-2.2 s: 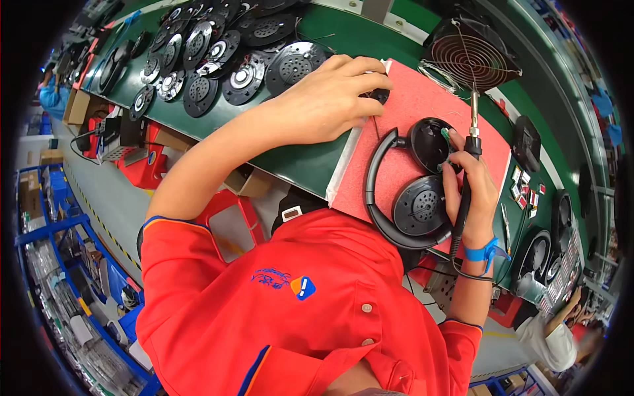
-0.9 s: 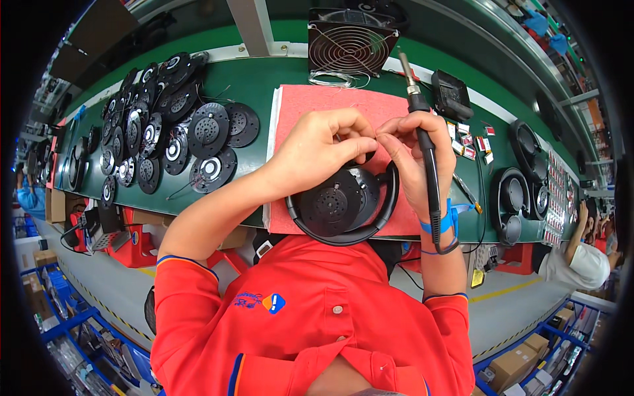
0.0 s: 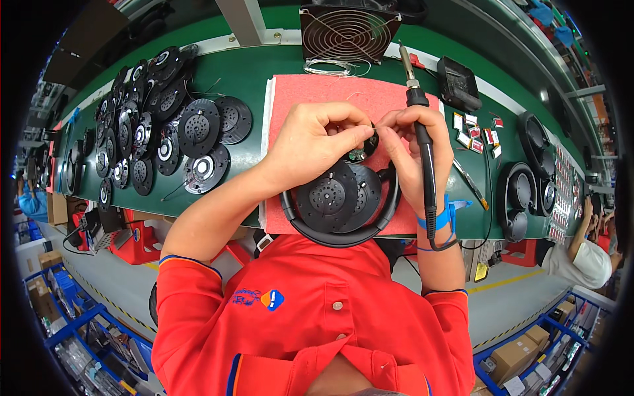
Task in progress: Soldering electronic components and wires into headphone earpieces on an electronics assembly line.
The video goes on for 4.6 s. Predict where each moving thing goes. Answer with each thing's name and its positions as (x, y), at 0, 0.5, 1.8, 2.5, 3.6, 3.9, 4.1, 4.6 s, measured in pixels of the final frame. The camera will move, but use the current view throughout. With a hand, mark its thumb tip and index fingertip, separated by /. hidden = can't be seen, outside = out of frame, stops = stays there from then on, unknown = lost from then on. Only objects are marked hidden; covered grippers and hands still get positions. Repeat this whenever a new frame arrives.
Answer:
soldering iron: (420, 117) (401, 129) (407, 166) (397, 162) stops
left hand: (367, 131)/(368, 132) (354, 126)/(351, 125) (335, 128)/(333, 124) stops
right hand: (382, 134)/(399, 115) (372, 145)/(381, 133) (414, 168)/(401, 162) (391, 152)/(387, 158) (400, 156)/(392, 161) stops

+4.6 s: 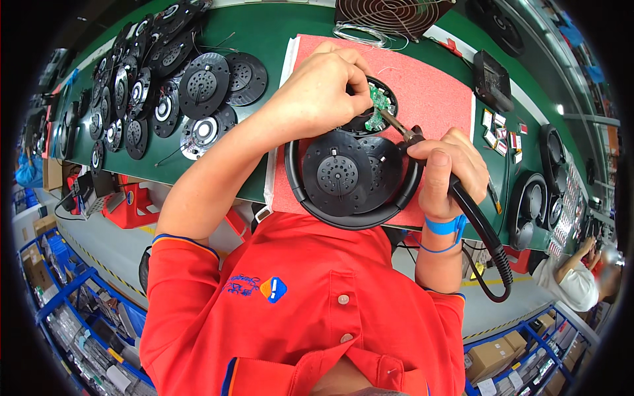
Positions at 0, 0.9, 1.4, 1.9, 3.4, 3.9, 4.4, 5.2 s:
soldering iron: (430, 156) (434, 159) (430, 158) (435, 159) (428, 161) (458, 157) (415, 215) (512, 83)
black headphones: (353, 156) (353, 156) (353, 156) (353, 156) (353, 156) (355, 155) (361, 150) (504, 38)
black speaker disc with wire: (337, 174) (335, 172) (334, 172) (335, 172) (334, 173) (338, 169) (347, 166) hidden
left hand: (360, 101)/(361, 98) (361, 101)/(357, 97) (361, 103)/(361, 95) (360, 101)/(359, 95) (365, 106)/(364, 103) (368, 106)/(365, 101) (285, 52)/(281, 46) outside
right hand: (433, 147)/(420, 148) (437, 151)/(426, 155) (432, 146)/(420, 152) (442, 152)/(429, 153) (431, 150)/(419, 155) (471, 178)/(452, 148) (393, 224)/(396, 221) (504, 56)/(505, 41)

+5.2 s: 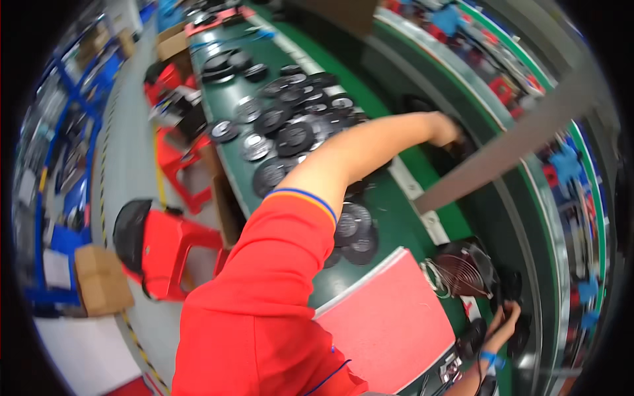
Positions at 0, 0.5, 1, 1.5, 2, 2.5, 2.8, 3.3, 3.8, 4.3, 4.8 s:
soldering iron: (492, 322) (470, 362) (435, 339) (433, 336) (431, 367) (439, 375) (436, 365) (427, 344) (414, 329) (409, 343) (442, 346)
black headphones: (509, 287) (515, 342) stops
black headphones: hidden (394, 109) (376, 83) (359, 58) (339, 264) (388, 330) (379, 331) (379, 336) (378, 336) (378, 346) (389, 357)
black headphones: (441, 129) (194, 67) hidden hidden hidden hidden (199, 70) stops
black speaker disc with wire: (361, 244) (361, 244) (361, 244) (361, 244) (361, 244) (361, 244) (361, 244) (361, 244) (361, 244) (360, 238) (346, 332)
left hand: (440, 144)/(446, 138) (178, 78)/(175, 71) (346, 101)/(363, 94) (361, 60)/(366, 52) (319, 195)/(305, 199) (392, 283)/(399, 268) (402, 295)/(406, 289) (345, 182)/(333, 176) (354, 200)/(351, 195) (380, 219)/(374, 218) (407, 340)/(400, 338)
right hand: (500, 301)/(507, 291) (470, 357)/(477, 349) (423, 340)/(432, 338) (422, 337)/(435, 337) (415, 366)/(428, 370) (424, 370)/(434, 375) (424, 360)/(429, 363) (410, 343)/(417, 342) (396, 332)/(403, 328) (395, 342)/(400, 341) (414, 343)/(431, 341)

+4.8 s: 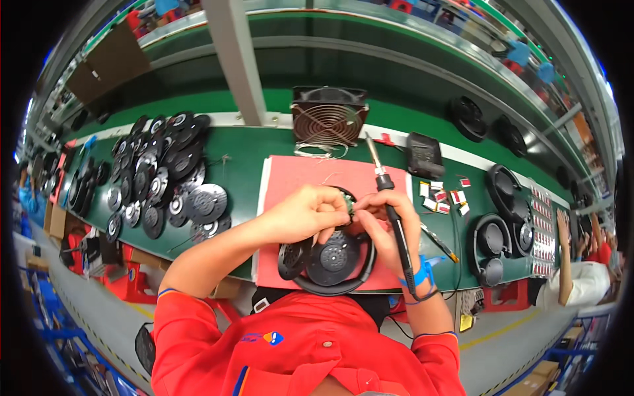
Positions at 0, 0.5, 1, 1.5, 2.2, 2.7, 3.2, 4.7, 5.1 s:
soldering iron: (388, 198) (398, 196) (395, 194) (387, 197) (376, 201) (413, 221) (385, 236) stops
black speaker disc with wire: (294, 255) (311, 256) (311, 256) (308, 255) (308, 257) (309, 256) (308, 261) hidden (312, 259)
left hand: (348, 219)/(343, 223) (354, 218)/(353, 218) (351, 213)/(354, 211) (348, 208)/(349, 207) (341, 209)/(341, 204) (339, 207)/(337, 204) (336, 208)/(336, 205) unknown
right hand: (359, 217)/(369, 201) (369, 213)/(381, 199) (367, 214)/(379, 198) (358, 218)/(369, 202) (354, 216)/(360, 207) (407, 241)/(406, 215) (393, 238)/(384, 238) (389, 231)/(382, 234) (394, 232)/(384, 235)

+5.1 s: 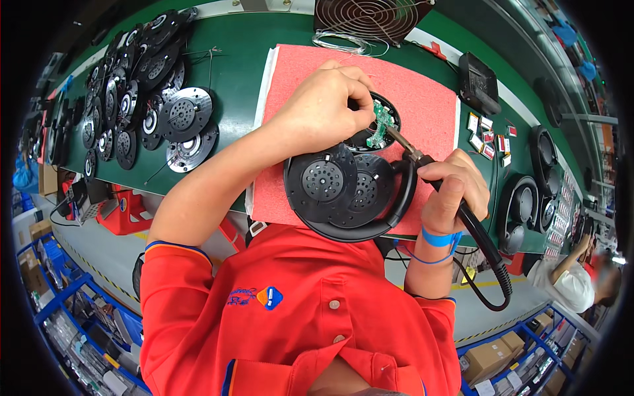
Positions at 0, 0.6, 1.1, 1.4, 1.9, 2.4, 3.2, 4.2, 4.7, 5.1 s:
right hand: (454, 177)/(427, 170) (452, 178)/(428, 171) (446, 176)/(424, 172) (445, 175)/(423, 171) (454, 180)/(428, 173) (452, 182)/(428, 175) (438, 177)/(421, 176) (455, 180)/(431, 175) (443, 173)/(423, 172) (434, 168)/(420, 170)

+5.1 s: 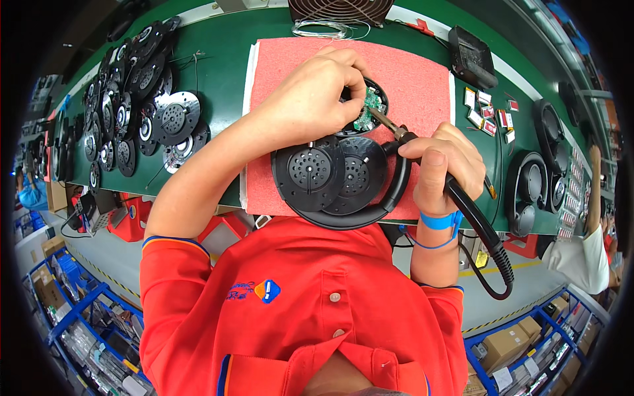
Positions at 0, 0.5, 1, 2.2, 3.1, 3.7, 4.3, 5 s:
soldering iron: (421, 154) (446, 144) (437, 207) (501, 134) (437, 150) (391, 127) (427, 91) (443, 85)
black headphones: (345, 156) (345, 156) (368, 147) (497, 15) stops
black headphones: hidden hidden hidden (113, 17) (333, 161) (326, 159) (320, 161) (320, 161)
black speaker disc with wire: (310, 169) (311, 169) (348, 157) hidden hidden hidden hidden hidden
black speaker disc with wire: (175, 118) (175, 118) (175, 118) (175, 118) (175, 118) (175, 118) (216, 132) (306, 169)
left hand: (357, 101)/(353, 98) (358, 102)/(354, 101) (287, 56)/(284, 50) (89, 29)/(87, 24) (354, 102)/(347, 90) (217, 64)/(208, 66) (336, 104)/(325, 113) (385, 102)/(388, 110)
right hand: (424, 143)/(412, 148) (457, 182)/(430, 144) (409, 216)/(415, 216) (490, 123)/(490, 115) (409, 157)/(412, 148) (383, 132)/(373, 132) (382, 112)/(396, 89) (397, 100)/(419, 79)

